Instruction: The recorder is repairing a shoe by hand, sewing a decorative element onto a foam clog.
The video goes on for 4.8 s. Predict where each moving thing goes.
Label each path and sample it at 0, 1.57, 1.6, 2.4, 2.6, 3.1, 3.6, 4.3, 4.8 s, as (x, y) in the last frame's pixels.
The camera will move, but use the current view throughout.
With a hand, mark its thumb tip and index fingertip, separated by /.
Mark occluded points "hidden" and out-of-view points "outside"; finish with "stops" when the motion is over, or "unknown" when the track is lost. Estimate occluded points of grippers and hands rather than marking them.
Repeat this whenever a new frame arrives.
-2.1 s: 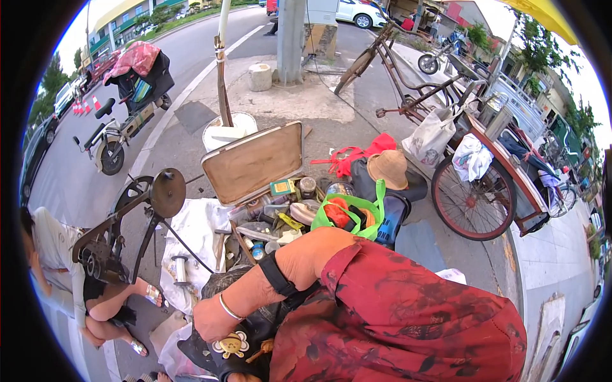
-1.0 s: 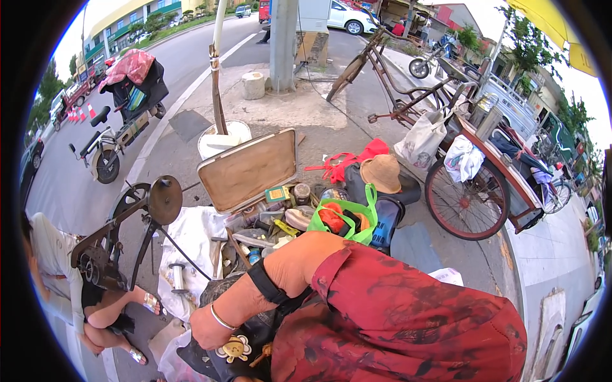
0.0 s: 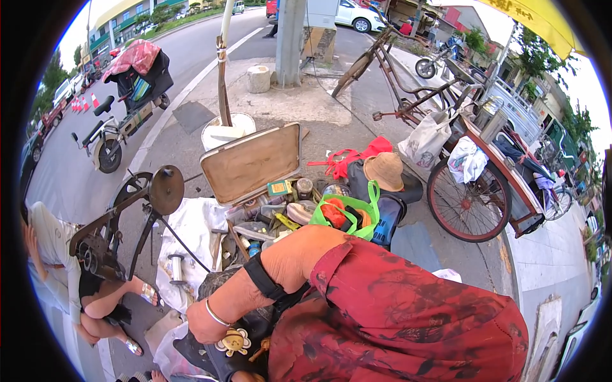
black foam clog with bee charm: (224, 355) (239, 369) (239, 369) (210, 358) (215, 361) (217, 360) (228, 366) stops
right hand: (218, 337)/(218, 332) (232, 330)/(231, 327) (231, 331)/(229, 328) (209, 322)/(208, 318) (215, 325)/(214, 322) (221, 327)/(219, 324) (230, 319)/(228, 318) (229, 324)/(228, 321) (228, 324)/(227, 320)

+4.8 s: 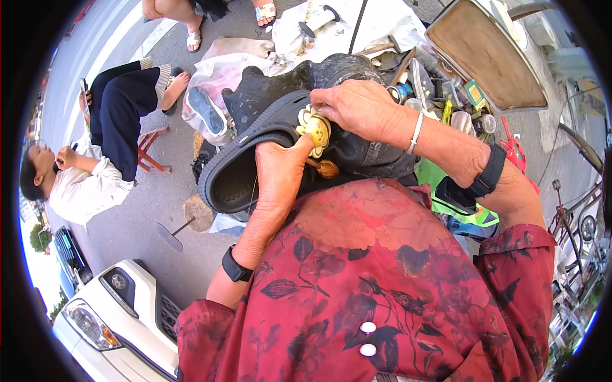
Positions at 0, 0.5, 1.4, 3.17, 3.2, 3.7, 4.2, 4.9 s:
metal sewing awl: hidden hidden hidden (346, 115) (354, 120) (351, 120) (363, 125) (361, 117)
right hand: (325, 111)/(327, 105) (324, 111)/(327, 102) (326, 111)/(327, 102) (349, 114)/(327, 103) (353, 118)/(330, 108) (360, 130)/(340, 111) (361, 125)/(341, 121) (375, 128)/(350, 111)

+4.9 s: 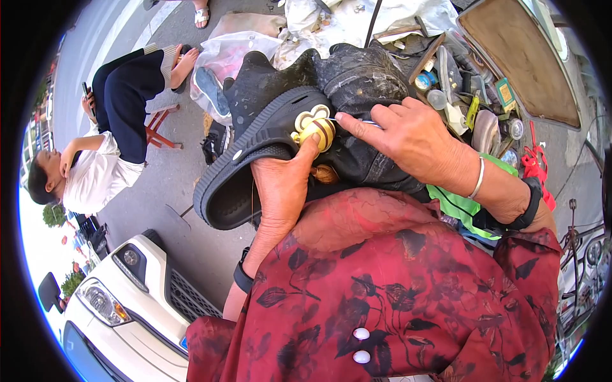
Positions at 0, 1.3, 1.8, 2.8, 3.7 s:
metal sewing awl: (369, 123) (371, 135) (372, 130) (326, 107) (451, 200)
right hand: (384, 138)/(356, 116) (376, 139)/(352, 127) (390, 147)/(364, 122) (328, 124)/(300, 95) (457, 240)/(420, 115)

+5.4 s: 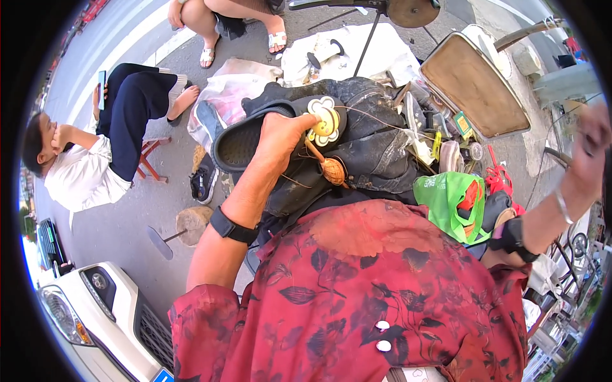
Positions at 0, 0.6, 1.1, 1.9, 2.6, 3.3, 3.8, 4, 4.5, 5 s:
black foam clog with bee charm: (273, 131) (281, 135) (276, 141) (272, 139) (277, 143) stops
metal sewing awl: hidden (329, 116) (324, 116) (332, 113) (453, 216) (169, 144) (216, 46) (245, 20) (326, 9) (440, 106)
wooden spool of orange thread: (332, 170) (332, 170) (332, 170) (332, 170) (216, 194) (115, 98) (210, 81) (237, 60) (332, 98) (332, 98)
left hand: (321, 119)/(311, 115) (288, 134)/(284, 137) (229, 155)/(235, 153) (271, 202)/(272, 188) (244, 221)/(224, 174) (103, 113)/(88, 101) (189, 95)/(180, 63) (220, 63)/(207, 38) (296, 45)/(308, 39) outside

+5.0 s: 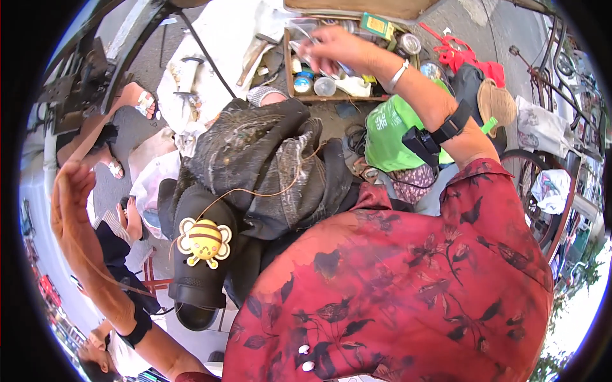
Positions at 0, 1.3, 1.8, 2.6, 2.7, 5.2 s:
metal sewing awl: (325, 52) hidden hidden hidden hidden (308, 60)
dark metal scissors: hidden (359, 146) (338, 131) (263, 84) (259, 89) hidden
left hand: (67, 187)/(76, 164) (53, 196)/(59, 184) (44, 230)/(57, 208) unknown
right hand: (308, 54)/(304, 57) (362, 153)/(367, 154) (367, 141)/(366, 148) (288, 86)/(286, 68) (281, 90)/(280, 71) (307, 62)/(308, 61)

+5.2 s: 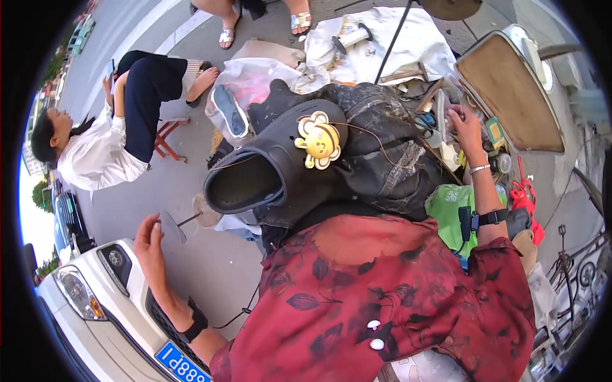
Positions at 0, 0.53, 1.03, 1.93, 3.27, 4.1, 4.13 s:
black foam clog with bee charm: (279, 160) (298, 149) (284, 152) (294, 166) (275, 157) stops
metal sewing awl: (457, 113) (392, 137) (513, 89) hidden hidden hidden hidden
left hand: (169, 228)/(166, 218) (249, 168)/(248, 146) (232, 167)/(229, 140) (246, 195)/(236, 159) (133, 227)/(136, 221) (126, 267)/(126, 262) (127, 268)/(127, 263)
right hand: (457, 113)/(455, 113) (384, 147)/(382, 138) (499, 88)/(502, 78) (340, 159)/(329, 114) (316, 161)/(311, 121) stops

